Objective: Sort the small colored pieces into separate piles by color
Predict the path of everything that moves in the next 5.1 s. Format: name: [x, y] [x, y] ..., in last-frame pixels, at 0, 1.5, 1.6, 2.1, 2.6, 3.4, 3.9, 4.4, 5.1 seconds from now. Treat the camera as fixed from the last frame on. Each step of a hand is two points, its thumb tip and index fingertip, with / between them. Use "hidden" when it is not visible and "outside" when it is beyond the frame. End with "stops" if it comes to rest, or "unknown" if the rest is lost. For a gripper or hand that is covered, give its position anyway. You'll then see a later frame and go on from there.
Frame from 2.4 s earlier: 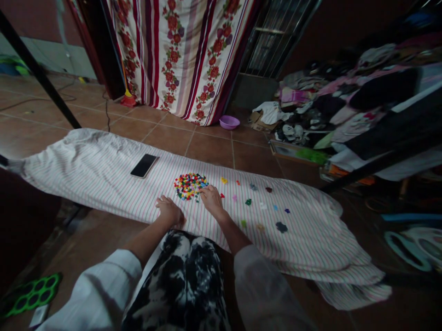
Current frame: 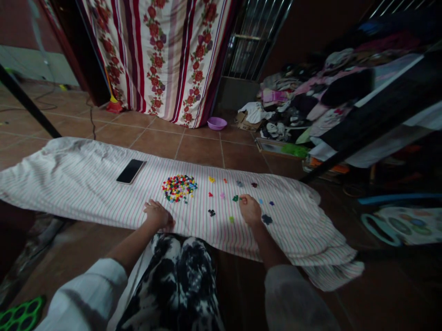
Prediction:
small yellow piece: hidden hidden hidden hidden hidden [192, 195] [193, 193] [213, 179] [214, 179]
right hand: [243, 202]/[239, 198] [236, 200]/[235, 195] [236, 200]/[235, 195] [235, 197]/[233, 193] [203, 196]/[199, 195] [194, 197]/[192, 195] [195, 196]/[193, 196] [215, 179]/[213, 179] [216, 179]/[213, 178]

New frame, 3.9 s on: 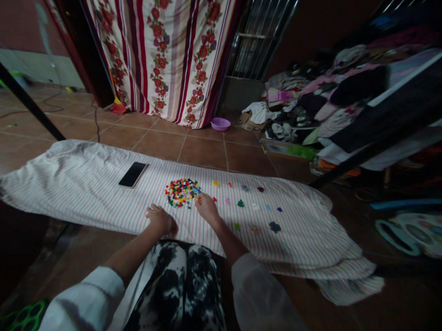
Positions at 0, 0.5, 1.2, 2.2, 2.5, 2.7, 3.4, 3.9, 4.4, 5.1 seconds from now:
small yellow piece: [196, 198] [217, 184] [218, 183] [217, 183] [217, 184] [218, 185] hidden hidden hidden hidden
left hand: [173, 231]/[161, 208] [176, 229]/[159, 207] [176, 229]/[160, 207] [176, 228]/[160, 207] [176, 228]/[161, 207] [176, 228]/[160, 207] [176, 228]/[161, 207] [172, 227]/[161, 213] [164, 206]/[157, 198] [165, 203]/[161, 202]
right hand: [199, 201]/[196, 201] [219, 183]/[217, 183] [220, 183]/[216, 182] [221, 187]/[215, 180] [221, 186]/[216, 181] [222, 186]/[217, 182] [212, 184]/[206, 181] [198, 197]/[192, 196] stops

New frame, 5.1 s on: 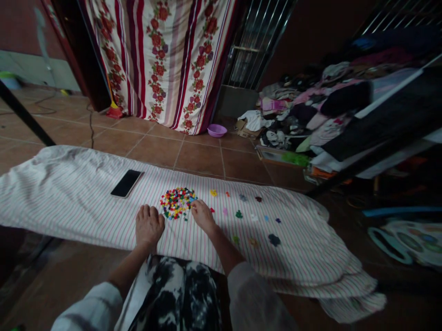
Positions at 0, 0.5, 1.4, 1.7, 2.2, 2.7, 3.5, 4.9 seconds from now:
small orange piece: hidden hidden hidden [170, 200] [174, 198] [218, 195] [230, 195] hidden
right hand: [195, 209]/[190, 208] [196, 206]/[191, 204] [174, 202]/[171, 203] [169, 204]/[169, 205] [176, 201]/[173, 200] [219, 196]/[216, 193] [232, 197]/[228, 193] [161, 199]/[161, 201]

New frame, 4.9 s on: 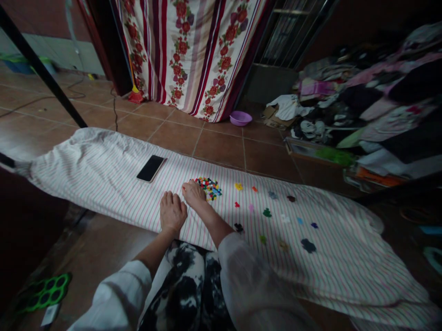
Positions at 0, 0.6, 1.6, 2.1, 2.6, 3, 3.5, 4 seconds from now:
small orange piece: [184, 188] [186, 188] [235, 189] [257, 190] [258, 190] hidden hidden hidden

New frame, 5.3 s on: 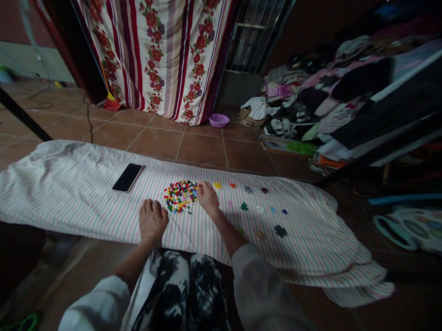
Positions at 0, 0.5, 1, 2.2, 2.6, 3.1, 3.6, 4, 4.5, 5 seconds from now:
small orange piece: [198, 188] [234, 189] [234, 188] hidden hidden hidden hidden hidden hidden hidden
small orange piece: hidden hidden hidden hidden hidden hidden [171, 187] [196, 188] [235, 189] [233, 188]
right hand: [200, 189]/[196, 187] [237, 191]/[232, 187] [235, 193]/[231, 185] [224, 191]/[219, 185] [180, 190]/[176, 189] [171, 187]/[169, 189] [172, 186]/[172, 187] [197, 187]/[196, 188] [236, 190]/[233, 189] [234, 189]/[231, 188]

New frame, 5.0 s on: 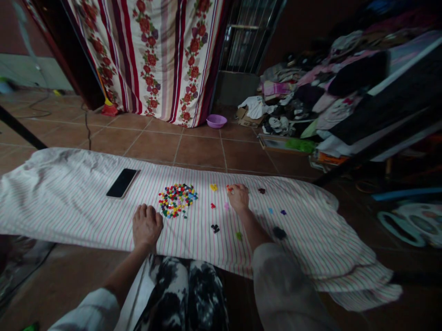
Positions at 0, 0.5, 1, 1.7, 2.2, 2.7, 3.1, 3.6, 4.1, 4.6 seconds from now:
small colored piece: hidden hidden hidden hidden hidden hidden hidden hidden [163, 201] [192, 208]
right hand: [231, 191]/[228, 190] [232, 191]/[228, 189] [213, 190]/[208, 189] [173, 195]/[167, 193] [169, 193]/[169, 193] [169, 192]/[167, 193] [167, 193]/[166, 194] [164, 193]/[163, 194] [164, 201]/[161, 200] [194, 212]/[190, 209]

